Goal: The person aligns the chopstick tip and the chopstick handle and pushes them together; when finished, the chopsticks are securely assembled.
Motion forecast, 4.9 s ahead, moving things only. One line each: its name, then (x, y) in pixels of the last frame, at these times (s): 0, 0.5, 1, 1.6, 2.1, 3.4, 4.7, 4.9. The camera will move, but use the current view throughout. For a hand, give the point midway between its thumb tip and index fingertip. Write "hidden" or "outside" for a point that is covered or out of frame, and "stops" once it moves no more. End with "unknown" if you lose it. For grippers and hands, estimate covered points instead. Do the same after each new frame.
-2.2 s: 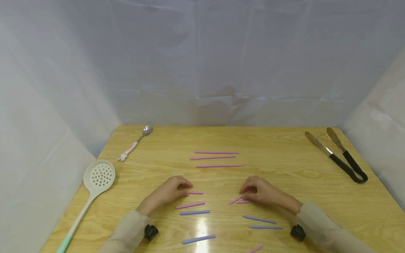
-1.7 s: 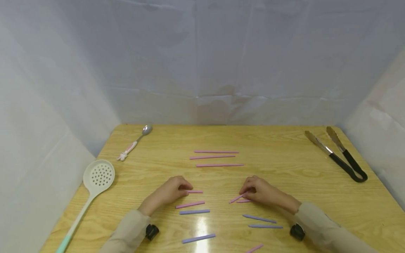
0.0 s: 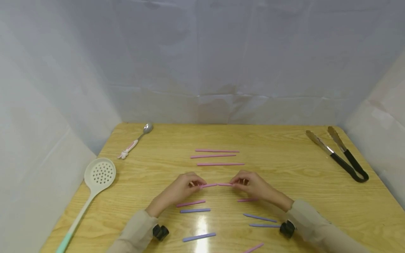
pink chopstick handle: (206, 186) (204, 184) (208, 182) (211, 180) (213, 181) (205, 173) stops
pink chopstick tip: (228, 185) (228, 184) (231, 181) (233, 180) (233, 182) (230, 173) (226, 170) (226, 170)
left hand: (199, 184) (200, 183) (203, 180) (206, 179) (208, 180) (198, 172) (195, 170) (195, 170)
right hand: (226, 184) (227, 182) (225, 180) (225, 180) (227, 181) (229, 171) (224, 169) (225, 168)

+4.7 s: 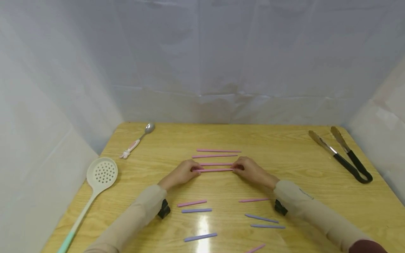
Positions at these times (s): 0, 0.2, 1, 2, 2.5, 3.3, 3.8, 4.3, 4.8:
left hand: (197, 170) (197, 170) (197, 170) (191, 169) (189, 180) (192, 196) (193, 199) stops
right hand: (226, 169) (226, 168) (226, 169) (231, 166) (236, 172) (241, 189) (243, 197) stops

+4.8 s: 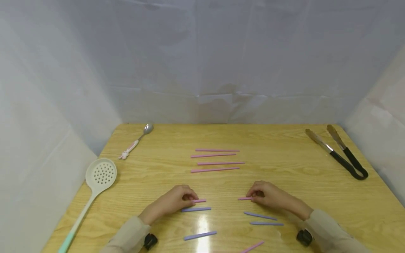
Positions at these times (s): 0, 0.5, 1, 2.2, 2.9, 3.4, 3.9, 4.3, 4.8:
pink chopstick handle: (196, 201) (199, 199) (208, 194) (213, 193) (212, 190) (211, 190) (212, 188) stops
pink chopstick tip: (249, 198) (247, 197) (239, 193) (233, 192) (234, 189) (233, 188) (232, 188) stops
left hand: (192, 199) (195, 196) (203, 193) (208, 192) (209, 189) stops
right hand: (242, 196) (241, 194) (233, 192) (229, 190) (228, 188) (227, 187) (226, 186) stops

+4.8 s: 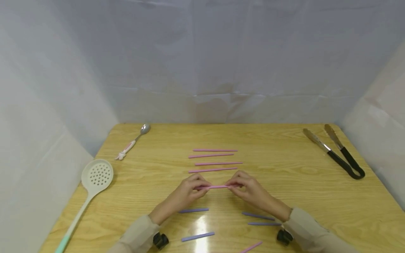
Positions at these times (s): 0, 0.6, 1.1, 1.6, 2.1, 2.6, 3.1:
left hand: (205, 186) (205, 186) (200, 185) (198, 182) stops

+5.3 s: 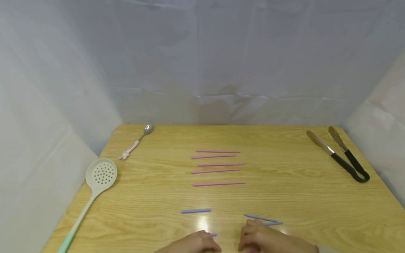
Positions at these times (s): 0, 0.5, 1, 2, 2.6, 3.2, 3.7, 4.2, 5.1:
pink chopstick handle: hidden hidden hidden (217, 218) (216, 216) (217, 210) (216, 205) (217, 204) (219, 198)
pink chopstick tip: hidden hidden (240, 248) (239, 216) (241, 215) (239, 209) (237, 204) (236, 204) (235, 198)

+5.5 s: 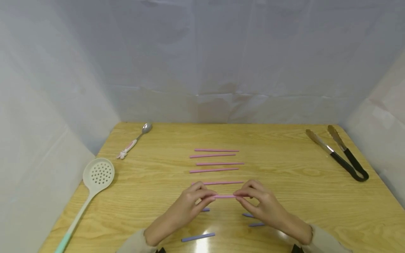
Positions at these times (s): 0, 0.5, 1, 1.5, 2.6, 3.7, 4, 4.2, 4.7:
pink chopstick handle: (217, 197) (211, 194) (207, 194) (208, 192) (208, 191) (206, 192) stops
pink chopstick tip: (234, 197) (235, 193) (232, 191) stops
left hand: (210, 195) (204, 192) (199, 193) (199, 190) (199, 190) (193, 194) (190, 199) (190, 204) (190, 208)
right hand: (229, 196) (233, 192) (229, 189) (229, 187) (229, 187) (237, 192) (240, 200) (242, 206) (244, 213)

